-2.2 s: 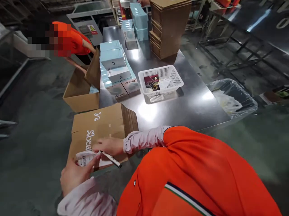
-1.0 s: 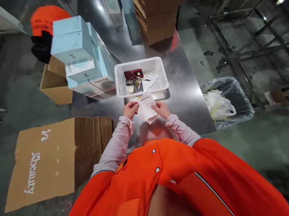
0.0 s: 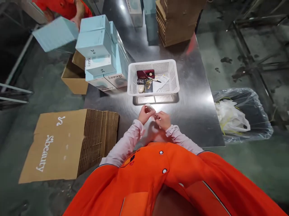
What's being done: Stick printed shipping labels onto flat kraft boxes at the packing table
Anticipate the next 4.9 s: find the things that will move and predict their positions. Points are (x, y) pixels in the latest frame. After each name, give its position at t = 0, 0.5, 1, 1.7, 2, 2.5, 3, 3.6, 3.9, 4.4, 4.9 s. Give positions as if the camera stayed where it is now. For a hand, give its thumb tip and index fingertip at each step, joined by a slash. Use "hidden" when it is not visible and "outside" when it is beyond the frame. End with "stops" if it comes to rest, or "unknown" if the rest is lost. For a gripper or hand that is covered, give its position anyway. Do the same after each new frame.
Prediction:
strip of shipping labels: (151, 112) (145, 117) (140, 127) (92, 192) outside outside outside outside outside outside outside
left hand: (155, 110)/(149, 108) (140, 119)/(133, 115) (133, 135)/(123, 124) (86, 209)/(83, 181) outside outside outside outside outside outside outside
right hand: (155, 117)/(154, 117) (158, 126)/(163, 115) (153, 128)/(155, 124) unknown

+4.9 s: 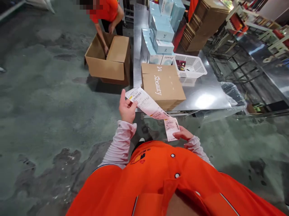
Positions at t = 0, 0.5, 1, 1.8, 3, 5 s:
strip of shipping labels: (155, 111) (154, 110) (150, 110) (178, 99) (183, 129) (163, 111)
flat kraft box: (163, 83) (163, 83) (163, 83) (163, 83) (163, 83) (167, 79)
left hand: (139, 100)/(123, 89) (139, 101)/(124, 91) (134, 102)/(120, 92) (175, 110)/(173, 102) (177, 120)/(174, 121) (155, 88)/(153, 84)
right hand: (173, 135)/(171, 131) (174, 135)/(173, 131) (168, 132)/(168, 129) (177, 113)/(174, 113) (180, 119)/(178, 122) (179, 86)/(181, 82)

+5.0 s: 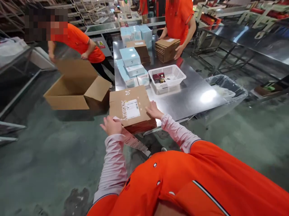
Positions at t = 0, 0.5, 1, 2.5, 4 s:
strip of shipping labels: (133, 140) (152, 115) (174, 117) hidden (159, 129)
flat kraft box: (130, 106) (171, 98) (171, 105) stops
left hand: (117, 121)/(116, 116) (150, 101)/(154, 101) (172, 94)/(168, 96) (225, 83)/(226, 84) (154, 123)/(153, 125)
right hand: (145, 108)/(150, 102) (181, 100)/(184, 96) (177, 103)/(173, 105) unknown

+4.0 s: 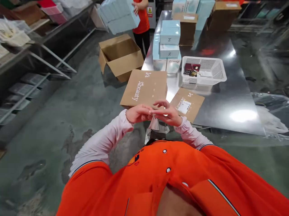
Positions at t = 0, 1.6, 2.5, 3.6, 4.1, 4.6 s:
strip of shipping labels: (154, 121) (136, 129) (144, 114) (140, 111) (126, 99) (134, 74)
flat kraft box: (145, 89) (145, 85) (183, 102) (183, 102) (183, 102) hidden
flat kraft box: hidden hidden (143, 88) (143, 88) (143, 88) (176, 77)
left hand: (153, 113)/(152, 115) (128, 98)/(129, 96) unknown
right hand: (156, 116)/(152, 112) (154, 94)/(159, 89) (142, 111)/(143, 107) (144, 84)/(148, 82) (138, 111)/(135, 105) (190, 100)/(200, 93)

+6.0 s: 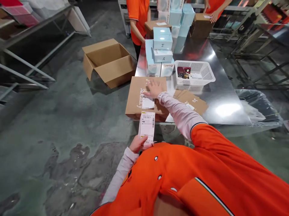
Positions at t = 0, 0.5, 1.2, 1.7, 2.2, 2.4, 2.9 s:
strip of shipping labels: hidden (137, 107) (170, 110) (155, 124) (148, 126) (133, 115) (139, 102)
flat kraft box: (145, 96) (149, 94) (190, 105) stops
flat kraft box: hidden hidden (147, 96) (147, 96) (147, 96) (147, 96) (158, 89)
right hand: (144, 93)/(147, 83) (161, 102)/(164, 97) (176, 115)/(173, 106) (154, 114)/(155, 115) (147, 91)/(152, 81) (146, 122)/(142, 114) (176, 100)/(179, 92)

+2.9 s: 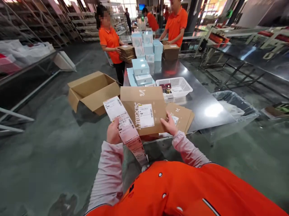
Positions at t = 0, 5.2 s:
strip of shipping labels: (126, 128) (157, 138)
left hand: (121, 117)/(124, 120) (154, 139)/(152, 140)
right hand: (161, 118)/(163, 110) (156, 137)/(154, 133)

